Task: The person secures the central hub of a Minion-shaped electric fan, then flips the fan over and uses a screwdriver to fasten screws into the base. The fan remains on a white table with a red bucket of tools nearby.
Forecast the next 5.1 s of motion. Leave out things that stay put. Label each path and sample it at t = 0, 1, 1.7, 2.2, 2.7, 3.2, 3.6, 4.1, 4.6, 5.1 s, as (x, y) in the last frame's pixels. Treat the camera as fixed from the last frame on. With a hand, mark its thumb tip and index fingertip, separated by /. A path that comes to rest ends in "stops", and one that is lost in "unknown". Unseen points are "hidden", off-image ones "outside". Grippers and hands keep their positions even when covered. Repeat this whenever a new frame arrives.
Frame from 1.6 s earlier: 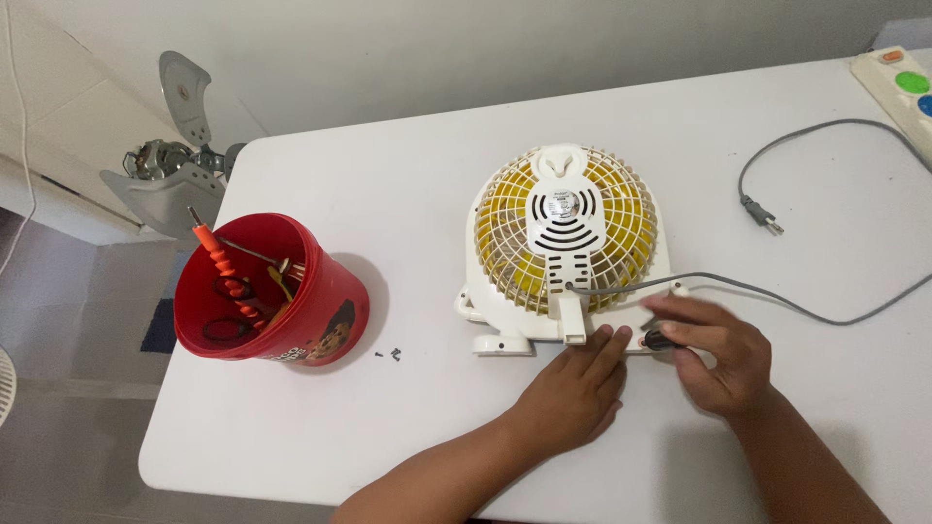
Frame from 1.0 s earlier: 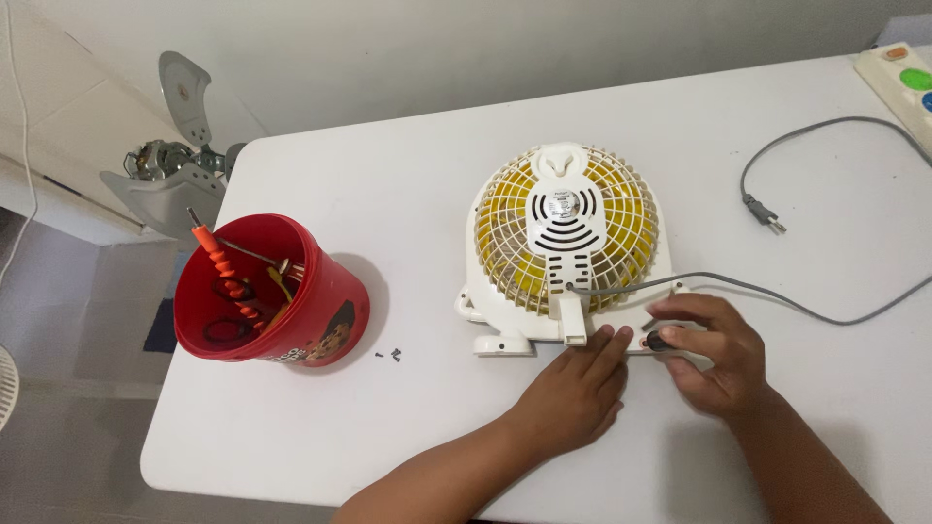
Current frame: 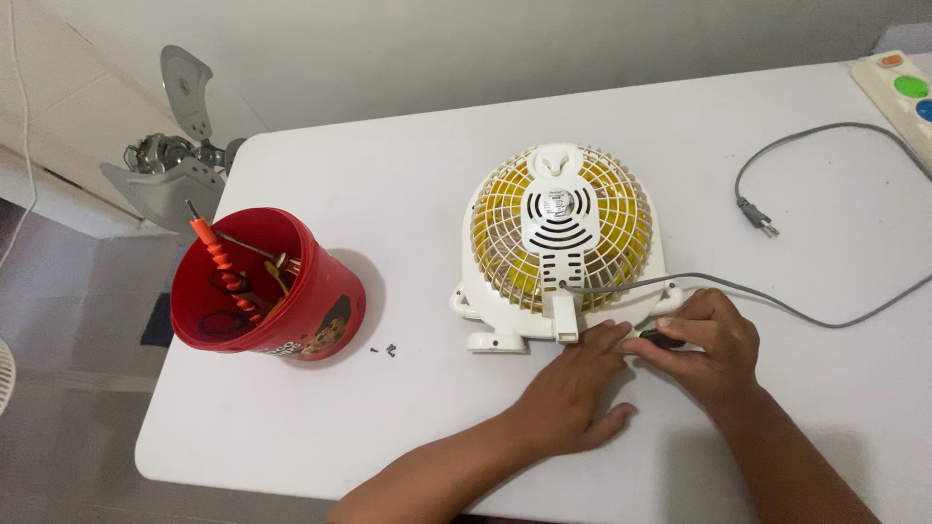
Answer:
left hand: (626, 414)/(627, 354) (667, 358)/(649, 327) (669, 367)/(658, 326) (658, 353)/(661, 326) (667, 355)/(660, 325) (661, 350)/(666, 327) (672, 358)/(659, 323) (659, 354)/(660, 329) (671, 370)/(657, 319) (663, 353)/(656, 320)
right hand: (622, 350)/(666, 319) (656, 348)/(676, 328) (671, 355)/(679, 327) (679, 349)/(665, 327) (653, 358)/(672, 330) (670, 357)/(665, 330) (655, 354)/(666, 327) (675, 352)/(661, 325) (654, 351)/(668, 319) (652, 357)/(674, 321)

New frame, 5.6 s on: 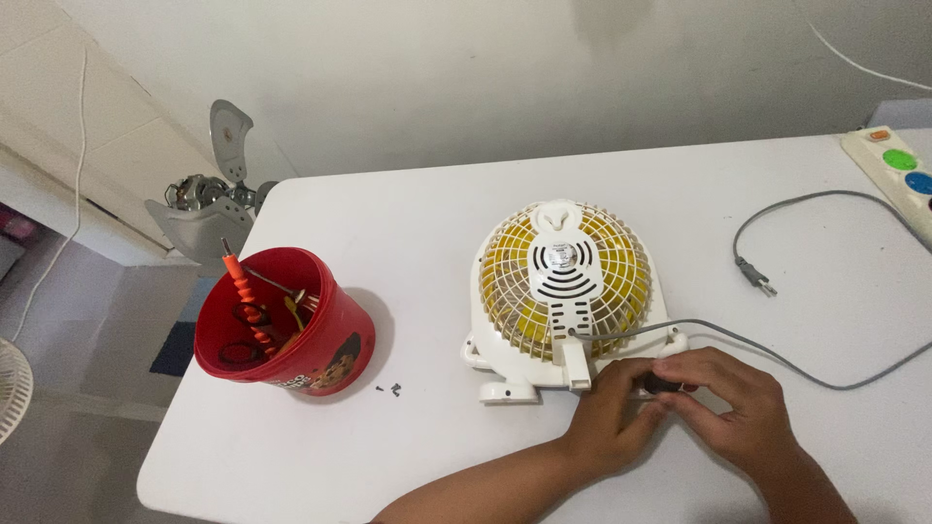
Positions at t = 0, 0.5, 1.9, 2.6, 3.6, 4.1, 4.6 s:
left hand: (664, 405)/(658, 370) (654, 397)/(655, 367) (645, 393)/(658, 374) (661, 407)/(652, 369) (662, 410)/(649, 374) (649, 401)/(658, 378) (658, 404)/(647, 368)
right hand: (658, 401)/(657, 367) (670, 403)/(659, 364) (676, 396)/(649, 365) (640, 395)/(664, 365) (651, 400)/(657, 371) (660, 400)/(657, 369) (645, 405)/(652, 373)

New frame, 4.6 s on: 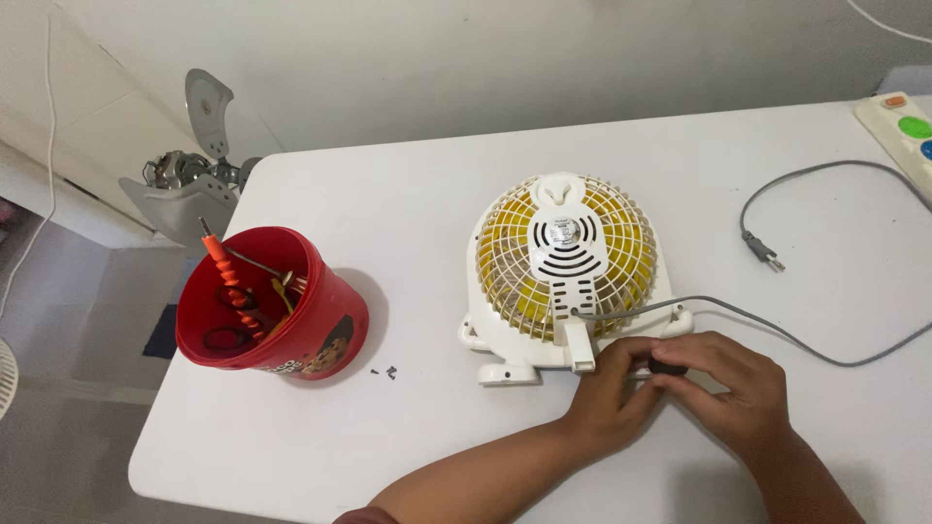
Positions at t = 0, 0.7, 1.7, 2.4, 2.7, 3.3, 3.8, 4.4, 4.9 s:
black and yellow screwdriver: (664, 367) (664, 364) (669, 361) (685, 363) (657, 358) (667, 344) (672, 342) (663, 342) (669, 353)
left hand: (668, 382)/(656, 345) (656, 375)/(663, 351) (654, 370)/(666, 347) (671, 417)/(666, 343) (626, 401)/(634, 358) (625, 408)/(636, 358) (624, 411)/(636, 359) (626, 403)/(635, 357) (615, 372)/(617, 339)
right hand: (654, 383)/(661, 350) (668, 374)/(666, 345) (667, 374)/(667, 335) (651, 361)/(674, 335) (662, 366)/(650, 336) (649, 337)/(658, 342) (667, 380)/(629, 333) (652, 361)/(676, 343) (670, 358)/(650, 336)

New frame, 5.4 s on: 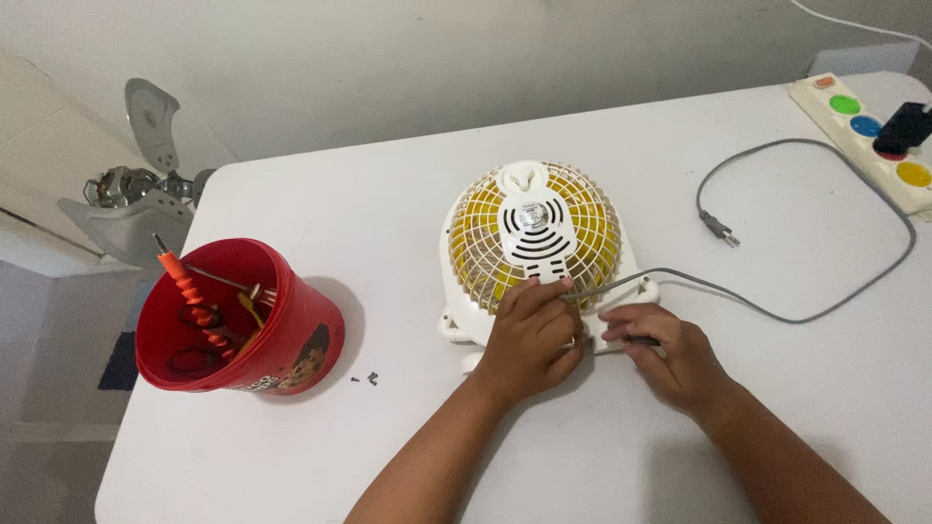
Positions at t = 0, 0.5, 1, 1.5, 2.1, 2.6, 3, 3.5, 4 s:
right hand: (625, 339)/(618, 335) (638, 341)/(628, 312) (617, 345)/(651, 314) (644, 337)/(651, 328) (638, 342)/(657, 325) (622, 345)/(655, 323) (636, 338)/(653, 326) (629, 338)/(658, 323) (638, 333)/(649, 315)

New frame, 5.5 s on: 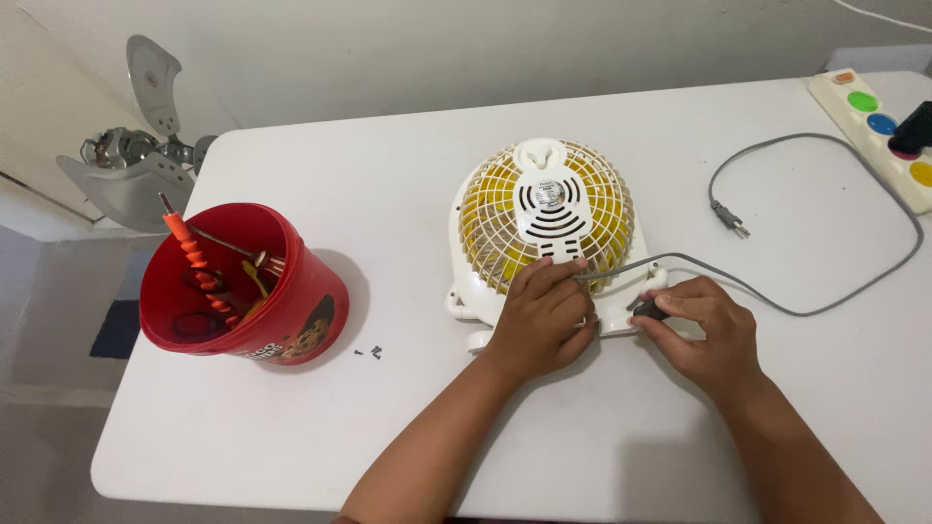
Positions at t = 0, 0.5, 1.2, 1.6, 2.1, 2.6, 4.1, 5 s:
black and yellow screwdriver: (650, 310) (650, 309) (657, 308) (665, 311) (706, 312) (666, 330) (496, 341) (476, 341)
left hand: (593, 317)/(583, 315) (593, 320)/(586, 316) (592, 320)/(584, 316) (592, 319)/(585, 317) (614, 340)/(609, 315) (635, 351)/(613, 351) (479, 368)/(474, 338) (478, 366)/(470, 338)
right hand: (636, 320)/(664, 300) (637, 319)/(667, 298) (631, 318)/(673, 298) (624, 306)/(680, 292) (706, 296)/(766, 284) (689, 334)/(711, 297) (504, 360)/(502, 316) (493, 355)/(468, 318)

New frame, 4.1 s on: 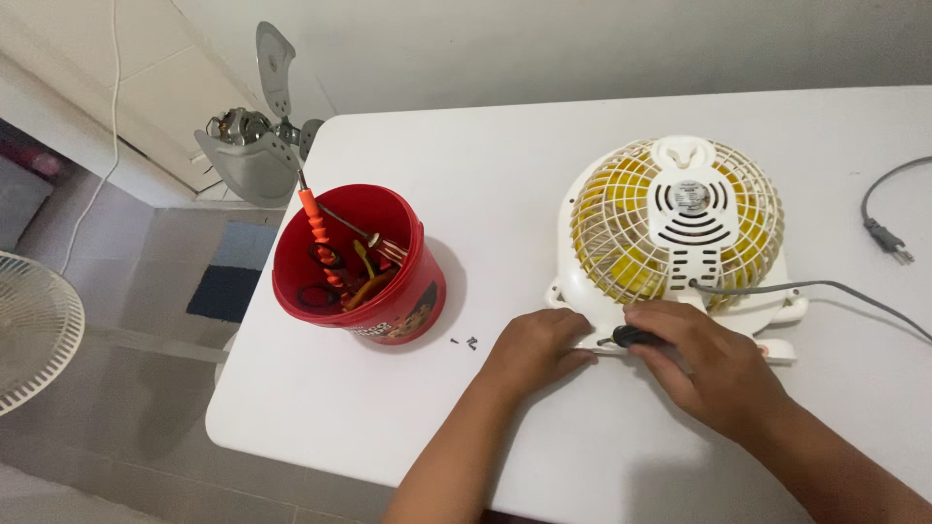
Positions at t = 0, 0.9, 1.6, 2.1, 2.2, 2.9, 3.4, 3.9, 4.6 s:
black and yellow screwdriver: (631, 336) (607, 334) stops
left hand: (590, 362)/(588, 330) (591, 359)/(584, 330) (607, 352)/(597, 333) (609, 357)/(601, 323) (608, 349)/(606, 319) (606, 353)/(603, 316) (593, 354)/(607, 317) (606, 359)/(604, 324) (601, 352)/(603, 319)
right hand: (635, 357)/(643, 311) (623, 350)/(602, 309) (592, 354)/(621, 318) (605, 352)/(613, 314) (600, 349)/(612, 311) (597, 348)/(613, 310) (606, 352)/(601, 322) (595, 355)/(605, 308) (595, 353)/(609, 312)

